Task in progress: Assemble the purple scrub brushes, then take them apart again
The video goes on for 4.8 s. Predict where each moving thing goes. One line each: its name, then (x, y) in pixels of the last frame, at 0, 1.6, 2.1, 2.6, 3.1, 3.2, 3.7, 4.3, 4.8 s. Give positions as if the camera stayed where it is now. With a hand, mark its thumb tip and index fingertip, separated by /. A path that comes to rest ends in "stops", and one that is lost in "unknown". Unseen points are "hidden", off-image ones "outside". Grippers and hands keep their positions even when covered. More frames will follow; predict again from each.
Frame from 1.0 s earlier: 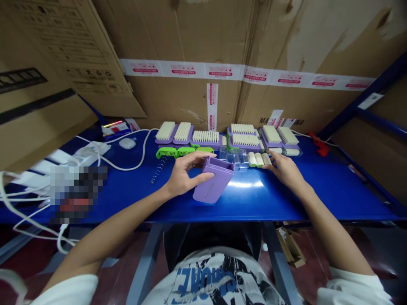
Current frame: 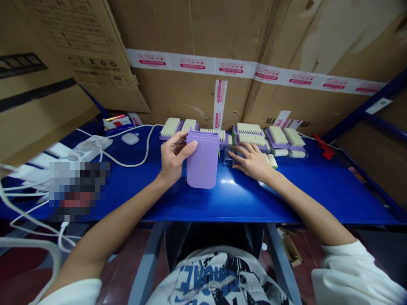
purple scrub brush body: (203, 159) (172, 111) (220, 113) (211, 125) stops
left hand: (196, 142)/(195, 135) (166, 118)/(166, 114) (173, 130)/(164, 119) (179, 139)/(175, 126) (183, 141)/(176, 127) (183, 141)/(176, 127) (183, 140)/(175, 127) (183, 140)/(173, 125) (183, 140)/(171, 125)
right hand: (234, 165)/(229, 153) (187, 123)/(194, 89) (221, 124)/(220, 103) (212, 125)/(213, 120) (220, 126)/(218, 117) (221, 123)/(217, 117) (219, 127)/(218, 125) (213, 145)/(206, 128) (215, 147)/(204, 125)

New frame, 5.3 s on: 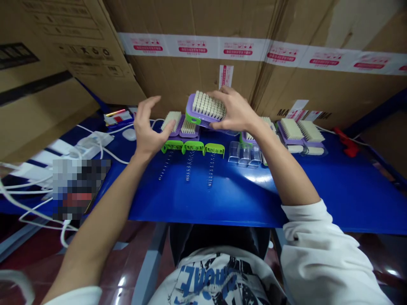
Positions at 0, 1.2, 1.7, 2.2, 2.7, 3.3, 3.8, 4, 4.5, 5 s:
purple scrub brush body: (209, 109) (203, 133) (204, 147) (222, 130) (245, 107) (243, 111) (243, 113) (242, 112) (236, 114) (186, 121)
green end cap with spring: (191, 119) (178, 139) (178, 164) (166, 134) (163, 123) (169, 129) (181, 140) (182, 142) (185, 145) (185, 145)
left hand: (178, 124)/(163, 100) (197, 157)/(188, 117) (168, 188)/(193, 131) (171, 136)/(177, 111) (172, 131)/(168, 112) (177, 136)/(175, 122) (186, 144)/(185, 135) (187, 145)/(186, 136) (184, 135)/(178, 113) (188, 140)/(175, 112)
right hand: (209, 126)/(204, 94) (215, 146)/(192, 123) (213, 160)/(188, 139) (219, 146)/(206, 120) (241, 123)/(237, 90) (241, 124)/(234, 95) (241, 125)/(236, 99) (241, 126)/(236, 102) (236, 129)/(227, 100) (215, 139)/(202, 94)

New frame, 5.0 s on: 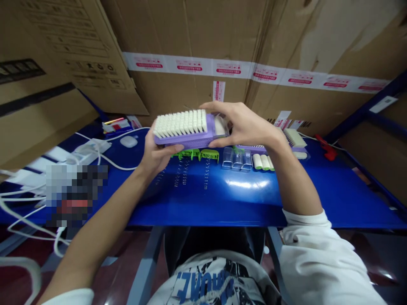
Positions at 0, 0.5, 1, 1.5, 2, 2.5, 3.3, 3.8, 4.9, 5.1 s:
purple scrub brush body: (183, 129) (164, 117) (182, 128) (181, 129) (182, 129) (183, 130) (184, 131) (230, 177) (207, 183) (222, 186)
white lint roller with green ends: (220, 126) (194, 109) (214, 125) (212, 127) (213, 128) (213, 129) (214, 130) (249, 155) (228, 175) (243, 169)
clear plastic cover: (222, 126) (252, 148) (247, 149) (244, 148) (245, 152) (239, 153) hidden hidden hidden hidden
left hand: (185, 146)/(173, 121) (164, 126)/(161, 116) (180, 139)/(175, 122) (181, 139)/(177, 123) (179, 139)/(171, 119) (180, 140)/(172, 121) (181, 141)/(177, 120) (228, 198)/(216, 160) (225, 192)/(220, 160) (224, 186)/(229, 164)
right hand: (209, 145)/(198, 107) (242, 162)/(240, 141) (235, 169)/(232, 143) (245, 155)/(239, 140) (243, 154)/(240, 143) (239, 160)/(236, 145) (220, 165)/(215, 133) (238, 171)/(233, 152) (217, 181)/(212, 166) (230, 176)/(226, 156)

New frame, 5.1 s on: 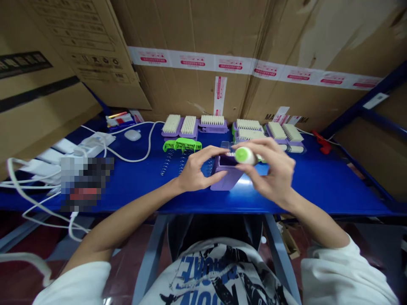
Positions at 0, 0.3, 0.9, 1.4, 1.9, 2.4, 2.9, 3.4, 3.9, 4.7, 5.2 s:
purple scrub brush body: (226, 172) (228, 175) (209, 147) (207, 128) (211, 125) (208, 131) stops
white lint roller with green ends: (245, 156) (287, 137) (271, 150) stops
green end cap with spring: (186, 142) (186, 142) (186, 142) (186, 142) (186, 142) (186, 142) (186, 143) (188, 142) (186, 142) (181, 135) (184, 140)
left hand: (227, 175)/(232, 153) (225, 173)/(227, 158) (192, 129)/(190, 134) (184, 122)/(195, 133) (171, 127)/(165, 122) (173, 127)/(165, 122) (191, 145)/(190, 137) (191, 147)/(193, 139) (192, 146)/(193, 139) (187, 137)/(187, 132) (188, 142)/(189, 136)
right hand: (234, 162)/(230, 146) (275, 145)/(282, 124) (266, 158)/(265, 142) (193, 144)/(211, 105) (219, 133)/(209, 117) (211, 138)/(207, 124) (211, 154)/(208, 150) unknown

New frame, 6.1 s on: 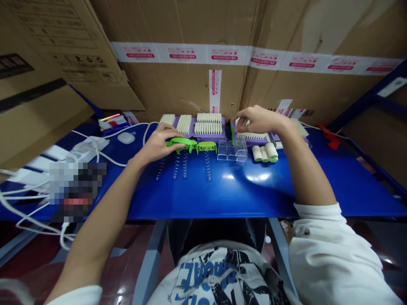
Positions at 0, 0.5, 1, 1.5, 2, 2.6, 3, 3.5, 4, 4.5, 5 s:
green end cap with spring: (181, 142) (183, 138) (194, 141) (195, 141) (196, 145) (197, 146) (199, 147) (200, 141) (205, 122) (220, 105) (218, 115)
green end cap with spring: (191, 146) (189, 145) (200, 147) (200, 147) (192, 147) (184, 146) (185, 145) (187, 144) (188, 145) (191, 149) (186, 153)
left hand: (186, 144)/(186, 138) (188, 135)/(185, 132) (205, 141)/(200, 138) (205, 141)/(201, 137) (192, 142)/(196, 135) (185, 145)/(194, 139) (189, 145)/(196, 140) (190, 145)/(195, 140) (192, 147)/(194, 142) (188, 143)/(191, 145) (185, 141)/(191, 122)
right hand: (238, 131)/(231, 126) (241, 124)/(235, 120) (222, 139)/(217, 144) (219, 147)/(217, 150) (218, 143)/(211, 145) (211, 139)/(209, 143) (209, 138)/(210, 140) (206, 143)/(203, 137) (206, 124)/(197, 119) (219, 106)/(213, 91) (215, 113)/(211, 108)

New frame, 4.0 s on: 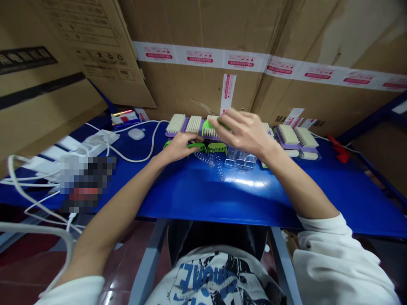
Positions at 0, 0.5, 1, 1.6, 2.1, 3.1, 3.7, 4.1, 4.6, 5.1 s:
green end cap with spring: (215, 125) (231, 109) (226, 119) (227, 141) (224, 166) (236, 187) (236, 165) (233, 175) (229, 189) (234, 199)
green end cap with spring: (196, 147) (199, 151) (196, 155) (186, 165) (178, 181) (199, 180) (195, 181) (193, 184) (195, 178) (201, 178)
left hand: (200, 148)/(203, 143) (196, 145)/(200, 146) (196, 142)/(203, 124) (203, 140)/(202, 136) (205, 140)/(197, 150) (214, 159)/(216, 147) (215, 158)/(218, 146) (217, 158)/(224, 148) (215, 152)/(214, 146) (218, 154)/(213, 148)
right hand: (219, 128)/(209, 122) (233, 111)/(228, 95) (228, 117)/(224, 112) (217, 122)/(208, 141) (208, 151)/(206, 160) (212, 165)/(216, 160) (225, 158)/(219, 165) (222, 162)/(216, 165) (215, 159)/(212, 149) (206, 169)/(216, 156)

